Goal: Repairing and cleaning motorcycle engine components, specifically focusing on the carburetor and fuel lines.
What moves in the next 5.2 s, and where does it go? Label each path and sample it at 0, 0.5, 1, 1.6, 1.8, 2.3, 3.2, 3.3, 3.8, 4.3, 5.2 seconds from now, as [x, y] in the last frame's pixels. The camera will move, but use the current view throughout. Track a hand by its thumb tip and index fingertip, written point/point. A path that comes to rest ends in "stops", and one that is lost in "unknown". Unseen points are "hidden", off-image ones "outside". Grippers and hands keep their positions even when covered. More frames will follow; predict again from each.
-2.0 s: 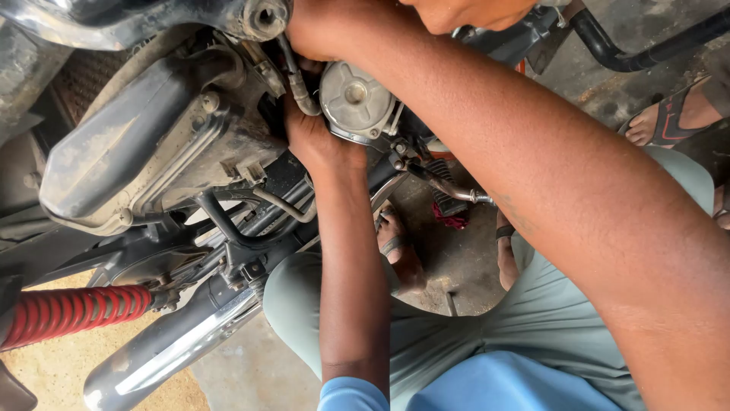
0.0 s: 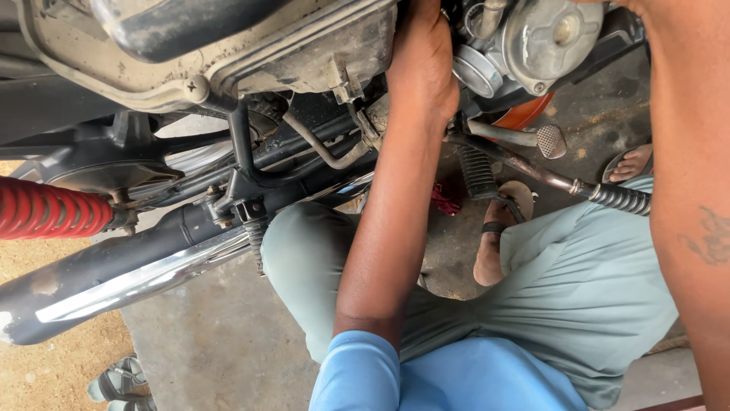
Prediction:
silver carburetor with round cap: [547, 37] [535, 20] [532, 38] [476, 58] [467, 60] [469, 61] [503, 59] [514, 55] [510, 53] [602, 103] [477, 24]
left hand: outside [439, 3]/outside outside [430, 9]/outside [433, 11]/outside [408, 2]/outside [418, 44]/[425, 30] [419, 50]/[431, 46] [433, 45]/[435, 35] [422, 36]/[431, 26] [391, 49]/[395, 33]

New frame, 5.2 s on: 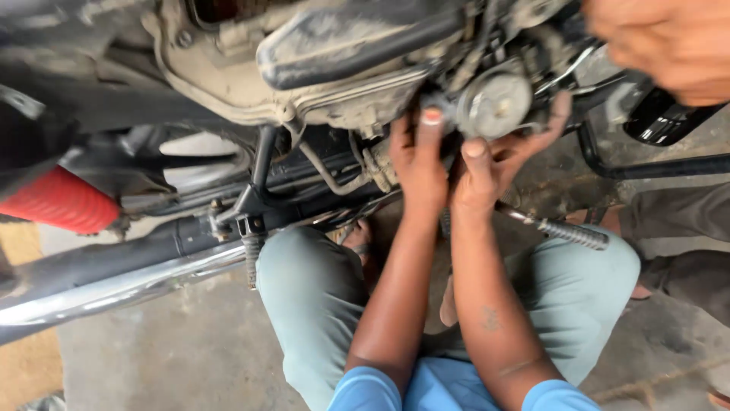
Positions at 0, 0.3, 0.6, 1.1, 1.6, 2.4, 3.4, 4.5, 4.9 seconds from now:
silver carburetor with round cap: [493, 105] [484, 104] [474, 99] [463, 98] [462, 94] [464, 106] [468, 107] [473, 119] [469, 123]
left hand: [426, 112]/[425, 102] [441, 114]/[417, 74] [504, 132]/[415, 63] [488, 125]/[411, 73] [483, 121]/[403, 72] [486, 131]/[416, 85] [475, 133]/[416, 90] [473, 146]/[430, 114] [466, 150]/[420, 111]
right hand: [476, 139]/[566, 99] [534, 105]/[551, 71] [530, 100]/[553, 47] [476, 6]/outside outside [470, 31]/[463, 15] [475, 43]/[467, 19] [481, 40]/[483, 28] [492, 64]/[510, 43]

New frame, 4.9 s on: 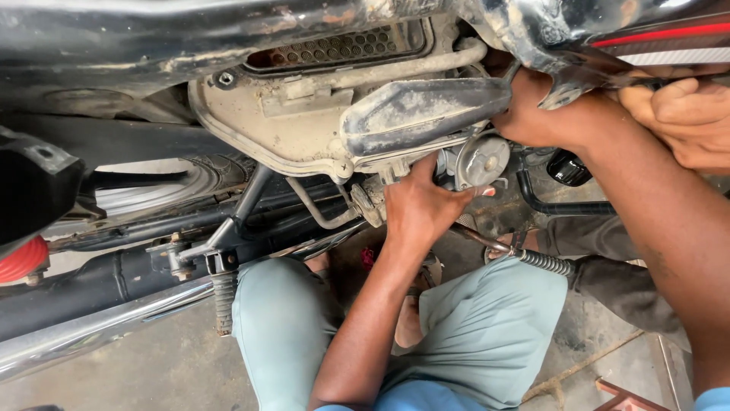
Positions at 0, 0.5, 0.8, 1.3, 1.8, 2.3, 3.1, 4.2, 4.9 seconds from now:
silver carburetor with round cap: [480, 161] [487, 163] [487, 160] [482, 163] [485, 169] [483, 155] [478, 164] [480, 157] [502, 172]
left hand: [489, 188]/[447, 147] [492, 190]/[448, 144] [492, 188]/[446, 142] [492, 190]/[441, 148] [489, 196]/[443, 155] [485, 185]/[432, 137] [491, 198]/[446, 147] [491, 188]/[441, 143] [495, 194]/[458, 166]
right hand: [497, 110]/[511, 94] [499, 116]/[500, 89] [494, 95]/[487, 72] [497, 111]/[488, 80] [508, 115]/[504, 102] [568, 101]/[565, 98] [483, 115]/[475, 102] [501, 88]/[495, 81] [522, 116]/[515, 109]

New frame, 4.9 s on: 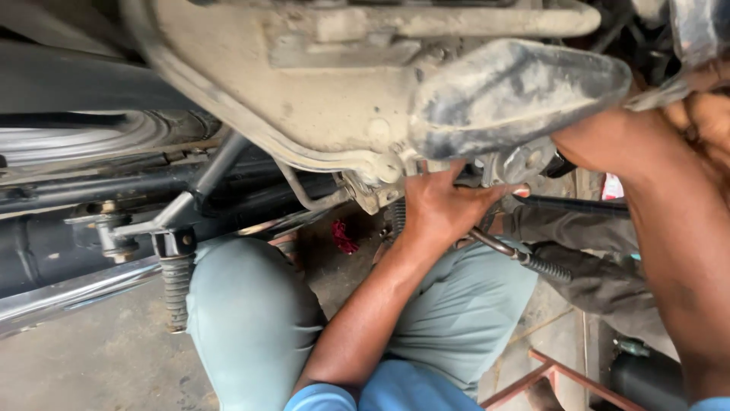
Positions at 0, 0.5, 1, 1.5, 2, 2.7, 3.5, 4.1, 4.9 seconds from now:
silver carburetor with round cap: [520, 161] [510, 159] [511, 160] [511, 159] [513, 159] [494, 160] [523, 155] [512, 164] [518, 149]
left hand: [516, 188]/[480, 150] [509, 190]/[469, 154] [505, 184]/[471, 150] [508, 183]/[470, 135] [497, 181]/[450, 132] [525, 196]/[450, 130] [562, 180]/[478, 113] [539, 181]/[485, 117] [553, 190]/[493, 112]
right hand: [548, 99]/[541, 89] [550, 93]/[541, 78] [551, 106]/[535, 85] [556, 106]/[552, 88] [478, 197]/[508, 101] [536, 120]/[526, 74] [575, 89]/[537, 68] [502, 150]/[522, 82] [597, 199]/[618, 144]

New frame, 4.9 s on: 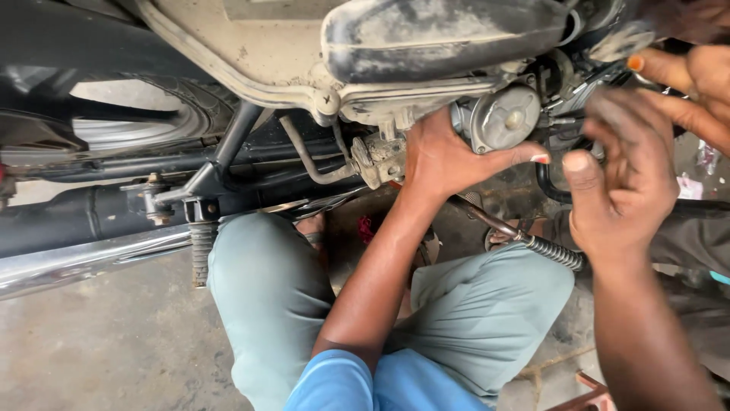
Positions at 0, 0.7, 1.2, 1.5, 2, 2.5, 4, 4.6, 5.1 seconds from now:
silver carburetor with round cap: [503, 119] [524, 123] [518, 118] [511, 122] [512, 117] [513, 125] [496, 120] [524, 117] [526, 104]
left hand: [538, 156]/[480, 86] [584, 168]/[517, 91] [428, 98]/[425, 99] [432, 89]/[432, 79] [442, 95]/[445, 86] [442, 79]/[437, 60] [433, 81]/[442, 74] [440, 92]/[446, 80] [441, 100]/[439, 92]
right hand: [567, 153]/[593, 98] [590, 107]/[563, 92] [595, 96]/[566, 66] [578, 105]/[552, 77] [580, 103]/[552, 72] [596, 100]/[571, 62] [570, 103]/[557, 87] [568, 156]/[580, 92] [569, 135]/[539, 79]

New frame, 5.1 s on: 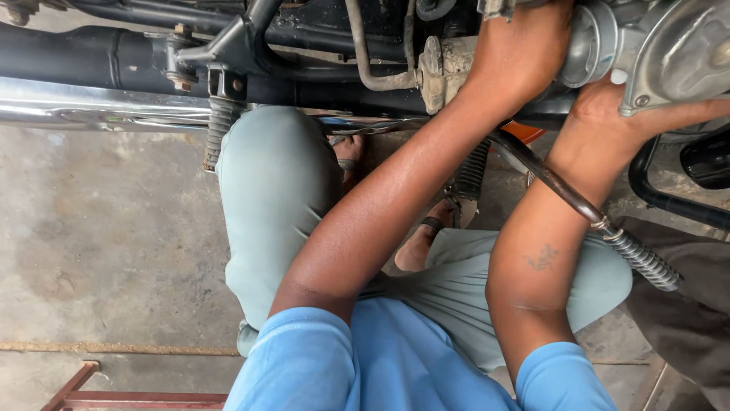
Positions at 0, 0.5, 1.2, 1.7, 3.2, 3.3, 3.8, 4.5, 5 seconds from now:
silver carburetor with round cap: [682, 51] [659, 52] [664, 47] [693, 56] [701, 51] [704, 38] [698, 49] [675, 23] [634, 20]
right hand: [729, 110]/[722, 16] [709, 108]/[694, 23] outside/[704, 20] outside [713, 127]/outside [698, 113]/outside [668, 79]/outside outside outside

